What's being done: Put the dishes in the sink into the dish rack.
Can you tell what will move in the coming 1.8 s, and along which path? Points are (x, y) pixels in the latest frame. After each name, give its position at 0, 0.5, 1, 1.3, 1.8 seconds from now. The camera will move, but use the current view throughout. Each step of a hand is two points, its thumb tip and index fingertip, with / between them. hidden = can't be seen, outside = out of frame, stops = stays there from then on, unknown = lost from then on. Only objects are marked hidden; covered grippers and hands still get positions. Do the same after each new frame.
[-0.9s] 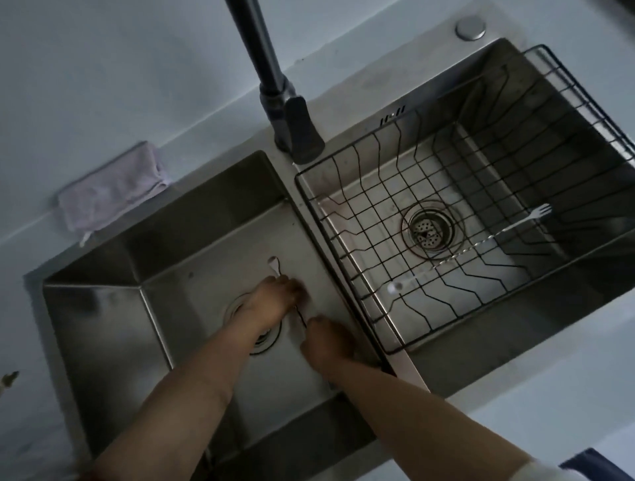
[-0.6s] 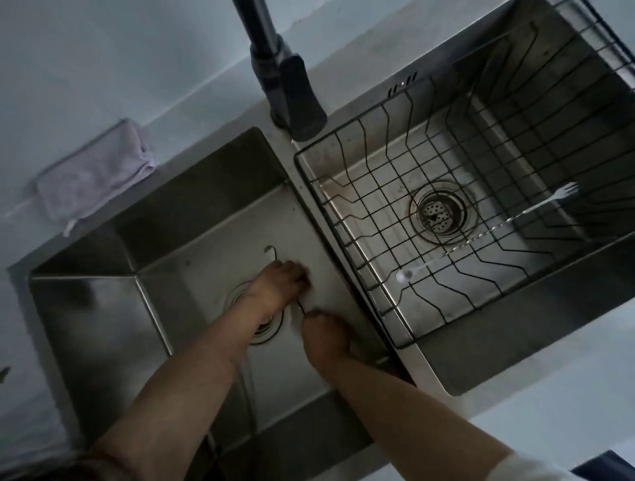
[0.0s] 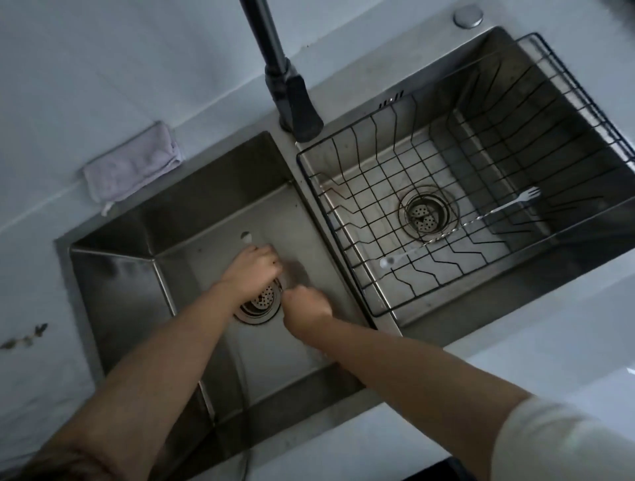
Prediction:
long twisted metal bar spoon: (281, 287) (317, 238) (453, 178) (447, 189) (443, 197)
left hand: (255, 287)/(264, 284) (263, 259)/(276, 247) (422, 191)/(423, 178) (401, 205)/(408, 200) (401, 209)/(407, 196)
right hand: (293, 303)/(288, 298) (355, 236)/(344, 228) (488, 153)/(463, 153) (487, 169)/(460, 169) (483, 174)/(458, 173)

